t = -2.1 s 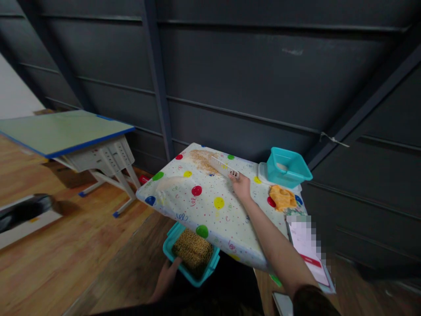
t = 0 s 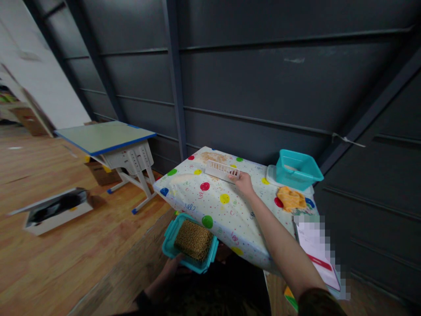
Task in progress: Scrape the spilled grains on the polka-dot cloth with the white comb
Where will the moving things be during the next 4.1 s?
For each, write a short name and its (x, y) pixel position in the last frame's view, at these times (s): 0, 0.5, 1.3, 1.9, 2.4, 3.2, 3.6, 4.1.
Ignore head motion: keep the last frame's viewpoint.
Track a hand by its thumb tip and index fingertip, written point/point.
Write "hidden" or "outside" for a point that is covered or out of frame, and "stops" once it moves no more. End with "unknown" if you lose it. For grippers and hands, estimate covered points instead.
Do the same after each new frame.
white slotted plastic comb: (222, 172) (222, 172) (220, 172) (220, 174) (219, 175) (238, 169) (235, 168) (230, 171)
right hand: (229, 175)/(231, 179) (228, 176)/(231, 180) (227, 176)/(230, 179) (227, 177)/(228, 179) (225, 179)/(227, 178) (243, 172)/(246, 172) (239, 172)/(242, 173) (235, 174)/(237, 174)

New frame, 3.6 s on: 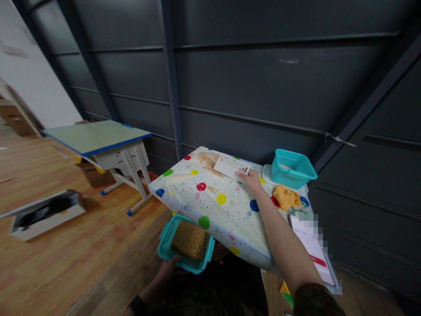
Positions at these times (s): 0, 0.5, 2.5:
white slotted plastic comb: (232, 168) (227, 171) (216, 177)
right hand: (236, 172)/(238, 173) (232, 174)/(233, 174) (223, 181)/(224, 179)

